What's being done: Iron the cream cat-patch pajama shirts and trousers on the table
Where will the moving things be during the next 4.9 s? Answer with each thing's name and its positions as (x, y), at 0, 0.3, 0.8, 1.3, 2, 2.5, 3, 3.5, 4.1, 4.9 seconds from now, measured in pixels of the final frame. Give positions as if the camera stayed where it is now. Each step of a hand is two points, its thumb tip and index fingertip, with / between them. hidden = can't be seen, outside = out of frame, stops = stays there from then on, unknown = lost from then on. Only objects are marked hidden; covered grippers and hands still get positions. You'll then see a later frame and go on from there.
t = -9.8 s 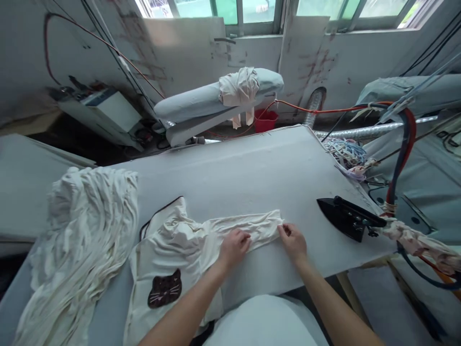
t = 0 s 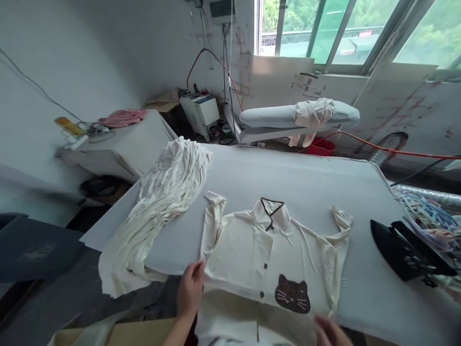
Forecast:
cream cat-patch pajama shirt: (267, 274) (255, 255) (263, 245) (265, 245) (260, 256) (261, 253) (258, 251) (259, 253) (261, 252) (261, 249)
left hand: (203, 267)/(204, 265) (230, 218)/(228, 212) (244, 199)/(246, 200) (270, 198)/(265, 199) (242, 229)/(252, 224) (256, 223)/(259, 220) (249, 218)/(252, 213) (250, 213)/(246, 221) (252, 223)/(258, 217) (252, 202)/(249, 208)
right hand: (303, 285)/(300, 281) (262, 209)/(262, 202) (292, 206)/(289, 206) (297, 209)/(296, 207) (295, 237)/(289, 230) (279, 229)/(274, 218) (285, 221)/(280, 218) (287, 229)/(280, 223) (282, 230)/(277, 218) (275, 208)/(271, 209)

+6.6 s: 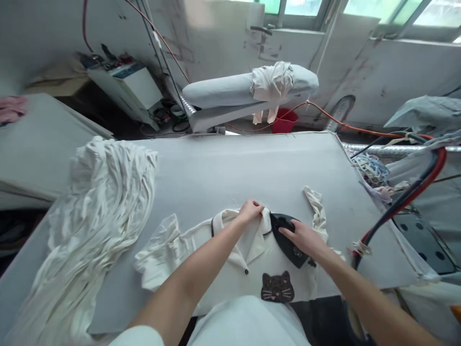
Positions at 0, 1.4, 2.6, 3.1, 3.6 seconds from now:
cream cat-patch pajama shirt: (245, 264) (222, 268) (243, 263) (246, 265) (260, 283)
black steam iron: (290, 238) (235, 253) (267, 213) (329, 294) (377, 291)
left hand: (264, 207)/(261, 208) (222, 212)/(226, 213) (226, 208)/(224, 211) (216, 304)/(216, 314) outside/(210, 345)
right hand: (284, 226)/(290, 230) (226, 250)/(236, 255) (264, 201)/(273, 214) (321, 282)/(328, 284) outside/(278, 344)

